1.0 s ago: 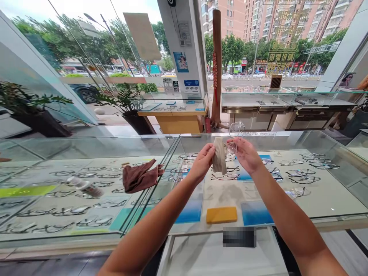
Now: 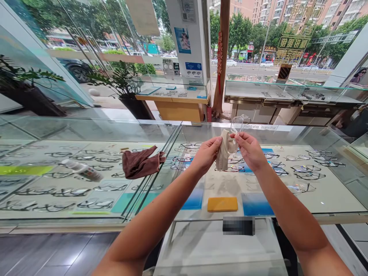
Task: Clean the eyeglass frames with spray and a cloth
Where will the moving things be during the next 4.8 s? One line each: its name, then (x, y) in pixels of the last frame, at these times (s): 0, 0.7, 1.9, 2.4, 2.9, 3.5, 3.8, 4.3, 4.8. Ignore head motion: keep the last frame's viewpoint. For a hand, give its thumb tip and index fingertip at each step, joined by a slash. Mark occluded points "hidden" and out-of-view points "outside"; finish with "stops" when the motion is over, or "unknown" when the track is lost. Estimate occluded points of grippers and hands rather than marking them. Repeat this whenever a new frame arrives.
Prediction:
beige cleaning cloth: (224, 150) (227, 155) (229, 158) (226, 156) (227, 155) (230, 155) (225, 157) stops
left hand: (225, 137)/(228, 142) (230, 142)/(232, 149) (239, 154)/(235, 152) (230, 142)/(231, 150) (235, 149)/(233, 150) (237, 152)/(235, 152) (229, 143)/(228, 153) (236, 153)/(234, 152) (236, 151)/(234, 152)

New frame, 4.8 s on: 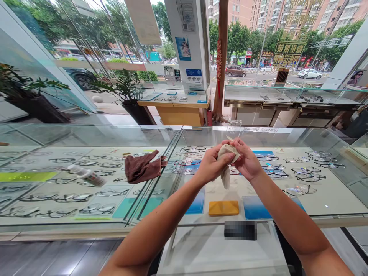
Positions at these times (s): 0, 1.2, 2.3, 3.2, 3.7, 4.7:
beige cleaning cloth: (227, 160) (219, 152) (219, 152) (220, 151) (215, 156) (216, 145)
clear-framed eyeglasses: (235, 134) (224, 138) (222, 138) (223, 141) (221, 142) (226, 139)
left hand: (236, 153)/(234, 155) (211, 132)/(221, 138) (218, 137)/(226, 141) (222, 145)/(223, 143) (225, 144)/(219, 150) (205, 131)/(214, 122)
right hand: (234, 141)/(234, 146) (230, 144)/(231, 149) (225, 149)/(224, 153) (227, 149)/(225, 153) (223, 154)/(218, 156) (219, 152)/(221, 157)

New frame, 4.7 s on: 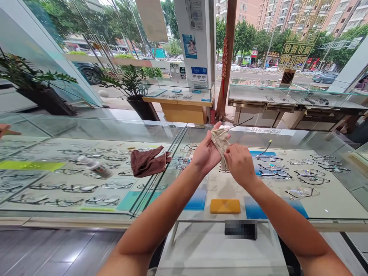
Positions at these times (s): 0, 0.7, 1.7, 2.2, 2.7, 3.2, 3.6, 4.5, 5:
beige cleaning cloth: (221, 144) (201, 136) (208, 115) (210, 117) (203, 112) (195, 108) (194, 107) (190, 102) (194, 104)
clear-framed eyeglasses: (231, 138) (237, 129) (236, 109) (239, 112) (242, 107) (239, 99) (238, 99) (238, 93) (234, 92)
left hand: (210, 129)/(219, 120) (214, 123)/(208, 130) (233, 113)/(223, 92) (237, 124)/(226, 102) (234, 122)/(216, 93) (229, 116)/(205, 89) (230, 115)/(205, 90) (220, 105)/(203, 84) (222, 102)/(202, 82)
right hand: (224, 151)/(225, 155) (239, 136)/(239, 141) (250, 111)/(250, 122) (248, 117)/(250, 129) (247, 119)/(252, 105) (248, 114)/(257, 94) (248, 113)/(254, 94) (251, 105)/(261, 90) (250, 103)/(258, 87)

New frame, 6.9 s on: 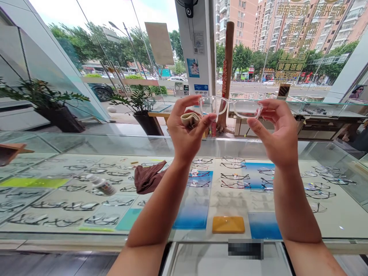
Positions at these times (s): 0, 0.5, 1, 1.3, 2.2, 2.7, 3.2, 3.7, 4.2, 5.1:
beige cleaning cloth: (190, 120) (193, 123) (194, 123) (194, 122) (201, 122) (198, 126) (201, 129) (202, 131) (203, 133) (222, 153)
clear-framed eyeglasses: (231, 107) (230, 107) (230, 106) (230, 107) (233, 110) (227, 107) (230, 111) (232, 114) (230, 116) (237, 122)
left hand: (215, 120)/(200, 98) (215, 120)/(199, 98) (216, 117)/(202, 98) (218, 118)/(201, 99) (222, 120)/(208, 99) (218, 120)/(190, 95) (227, 125)/(197, 97) (232, 126)/(201, 106) (231, 123)/(197, 111) (223, 109)/(227, 117)
right hand: (247, 118)/(256, 102) (249, 117)/(255, 103) (249, 117)/(256, 104) (249, 117)/(256, 104) (243, 125)/(253, 101) (258, 112)/(252, 100) (263, 109)/(251, 101) (264, 106)/(253, 105) (258, 106)/(252, 109) (238, 132)/(233, 109)

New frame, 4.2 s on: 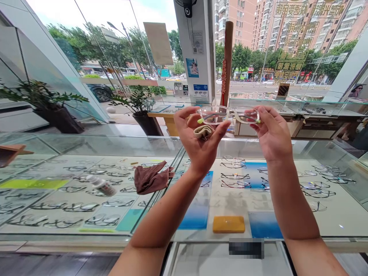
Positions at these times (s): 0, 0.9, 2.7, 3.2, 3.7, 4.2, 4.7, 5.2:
beige cleaning cloth: (203, 133) (222, 153) hidden hidden (207, 146) (209, 140) (202, 149) (207, 144)
clear-framed eyeglasses: (230, 116) (236, 121) (355, 191) (347, 190) stops
black-framed eyeglasses: (342, 180) (342, 180) hidden hidden (344, 180) (320, 133) (232, 123) (236, 126)
left hand: (231, 123)/(197, 111) (222, 109)/(226, 117) unknown
right hand: (258, 105)/(252, 109) (237, 132)/(232, 109) (354, 195)/(350, 194) (353, 186)/(342, 185) (351, 186)/(337, 183) (331, 144)/(318, 138) (237, 124)/(227, 120) (242, 124)/(232, 120)

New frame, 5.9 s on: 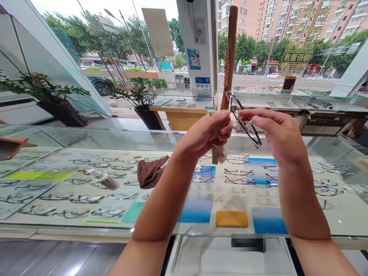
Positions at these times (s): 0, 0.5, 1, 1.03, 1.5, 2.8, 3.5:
beige cleaning cloth: (217, 146) (218, 143) (215, 141) (215, 141) (212, 142) (210, 117) (212, 119)
black-framed eyeglasses: (244, 119) (243, 119) (237, 119) (237, 120) (233, 127) (241, 115) (236, 117)
left hand: (237, 108)/(222, 126) (239, 118)/(225, 124) (236, 120)/(222, 126) (234, 121)/(221, 126) (227, 118)/(216, 125) (226, 123)/(220, 120) (226, 126)/(225, 123)
right hand: (250, 117)/(237, 112) (249, 119)/(235, 113) (244, 123)/(229, 118) (243, 124)/(228, 119) (237, 125)/(233, 128) (243, 117)/(245, 119) (238, 115)/(234, 118)

